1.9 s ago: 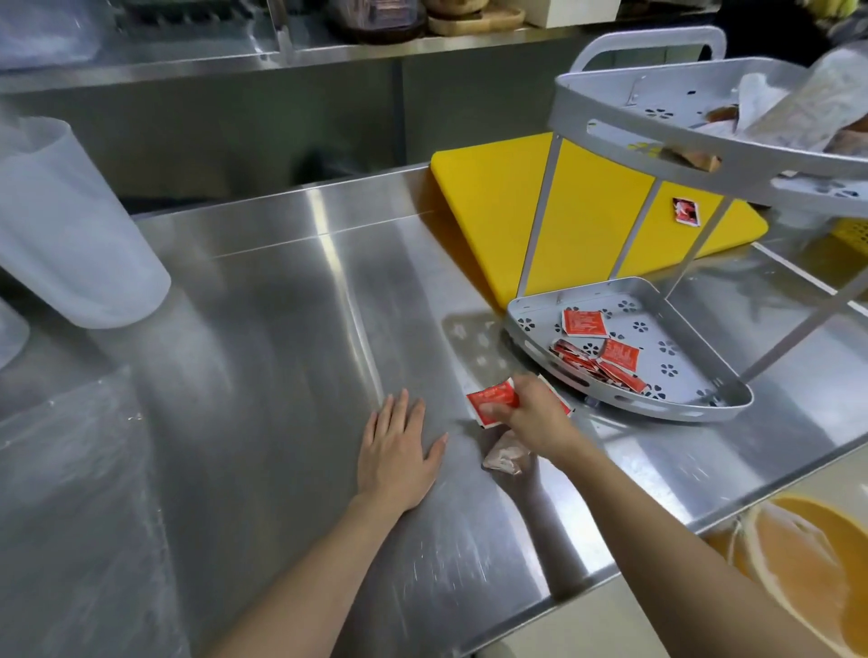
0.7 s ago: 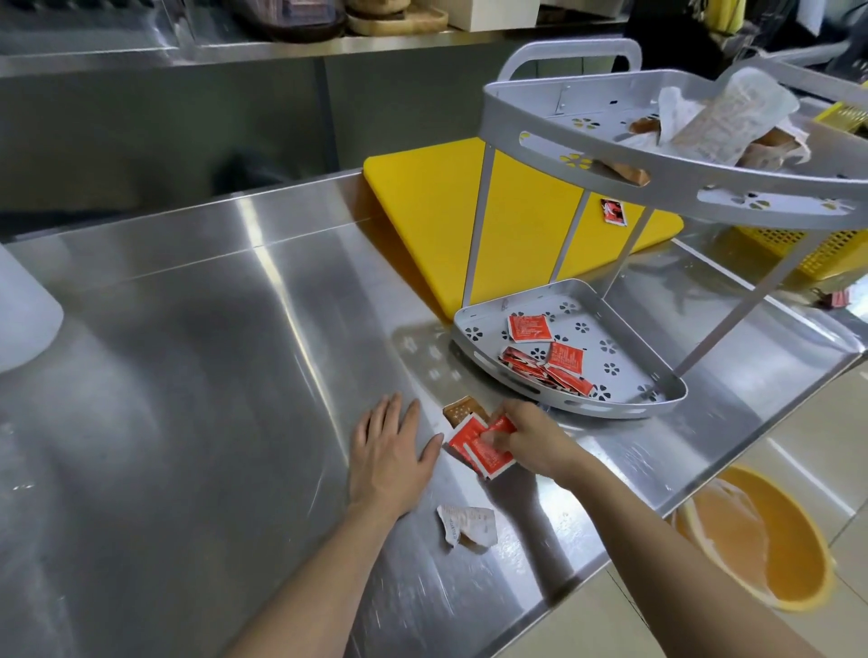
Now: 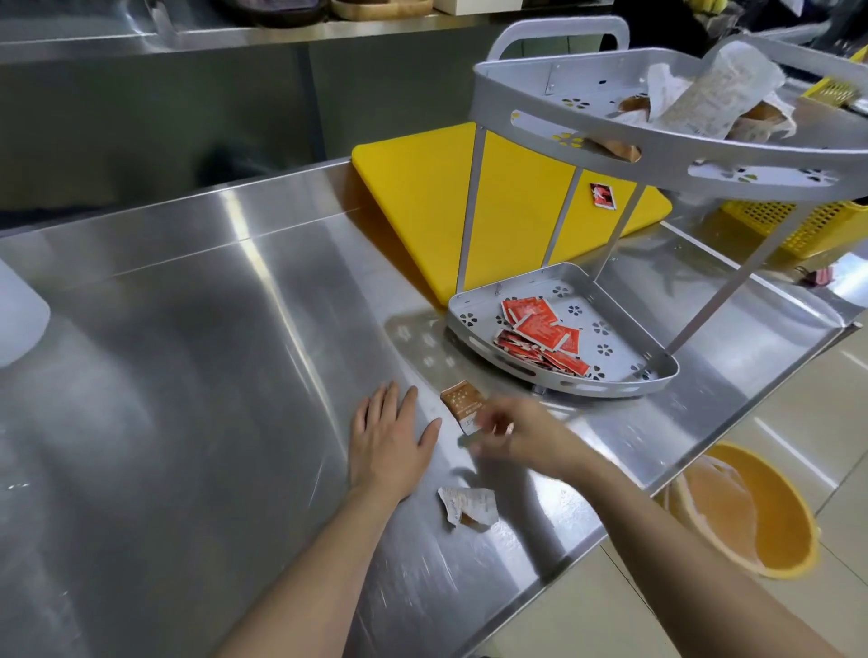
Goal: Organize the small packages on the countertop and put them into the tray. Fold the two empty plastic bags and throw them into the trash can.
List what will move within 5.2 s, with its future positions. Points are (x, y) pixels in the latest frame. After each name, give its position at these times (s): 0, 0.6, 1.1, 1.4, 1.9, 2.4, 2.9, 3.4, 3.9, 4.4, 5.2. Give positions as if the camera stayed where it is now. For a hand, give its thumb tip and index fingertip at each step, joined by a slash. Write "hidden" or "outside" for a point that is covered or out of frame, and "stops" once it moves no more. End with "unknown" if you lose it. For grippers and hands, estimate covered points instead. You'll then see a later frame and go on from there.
white tea bag: (469, 506) (463, 429) (471, 433) (512, 427) outside hidden hidden hidden hidden hidden hidden
brown and white sachet: (464, 404) (464, 404) (465, 407) (490, 406) outside (601, 99) hidden hidden hidden hidden hidden
clear plastic bag: (27, 563) (27, 563) (27, 563) (27, 563) (27, 563) (27, 563) (27, 563) outside outside outside outside
left hand: (434, 415)/(409, 382) (433, 418)/(409, 385) (437, 412)/(415, 374) (469, 411)/(455, 370) (476, 422)/(453, 403) (475, 410)/(454, 371) (264, 427)/(240, 402) outside outside outside outside
right hand: (470, 448)/(475, 428) (450, 440)/(459, 419) (458, 429)/(474, 419) (482, 431)/(496, 419) outside (621, 36)/(651, 15) (194, 345)/(199, 287) (28, 589)/(76, 535) (115, 560)/(127, 564) (197, 541)/(208, 545) (237, 531)/(253, 540)

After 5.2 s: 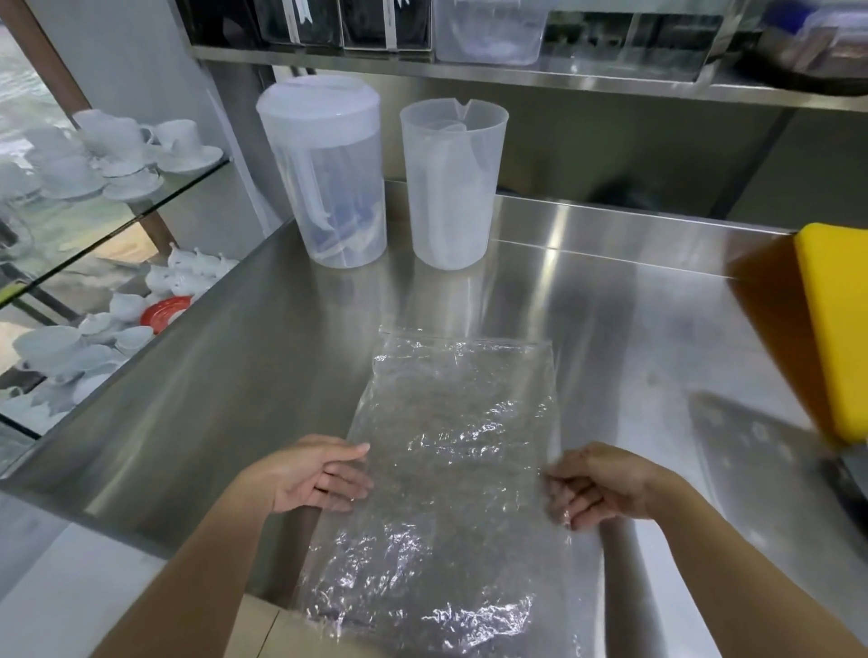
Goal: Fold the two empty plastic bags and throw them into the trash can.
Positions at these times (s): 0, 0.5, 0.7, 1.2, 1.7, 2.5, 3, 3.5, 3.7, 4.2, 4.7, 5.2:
clear plastic bag: (454, 488) (475, 496) (483, 491) (563, 475) (747, 529) (751, 422) (728, 404) (750, 470) (810, 482) outside (759, 422) (795, 446)
left hand: (374, 450)/(368, 461) (374, 461)/(377, 453) (378, 457)/(379, 447) (418, 390)/(432, 392) (550, 344)/(575, 382) (606, 301)/(653, 353) (606, 382)/(602, 357) (577, 371)/(616, 370) (595, 392)/(677, 407) (668, 494)/(695, 414) (641, 380)/(635, 362) (695, 424)/(663, 377)
right hand: (542, 475)/(552, 491) (559, 473)/(559, 478) (569, 473)/(568, 469) (666, 437)/(672, 437) (693, 419)/(676, 370) (717, 385)/(722, 377) (740, 437)/(722, 412) (819, 449)/(781, 443) (777, 456)/(794, 407) (731, 392)/(724, 361) (719, 399)/(702, 343) (712, 424)/(727, 431)

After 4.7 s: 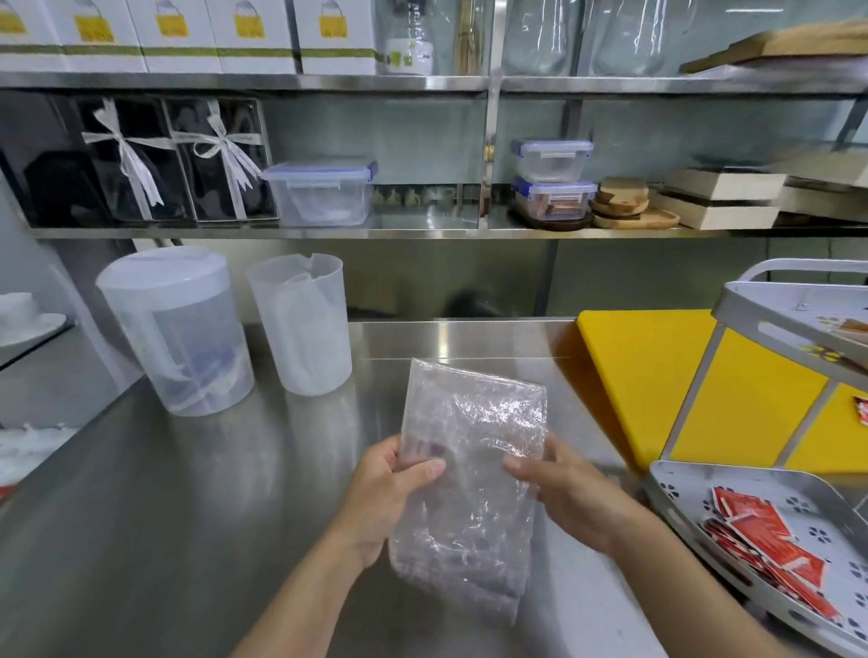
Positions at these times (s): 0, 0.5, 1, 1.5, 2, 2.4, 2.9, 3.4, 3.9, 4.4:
clear plastic bag: (469, 482) (487, 489) (516, 529) (574, 600) outside outside outside outside outside outside
left hand: (446, 465)/(444, 450) (484, 492)/(465, 458) (458, 510)/(464, 492) (552, 588)/(560, 578) outside outside outside outside outside outside
right hand: (494, 467)/(489, 423) (509, 488)/(516, 491) (543, 525)/(535, 515) (635, 594)/(612, 588) outside outside outside outside outside outside

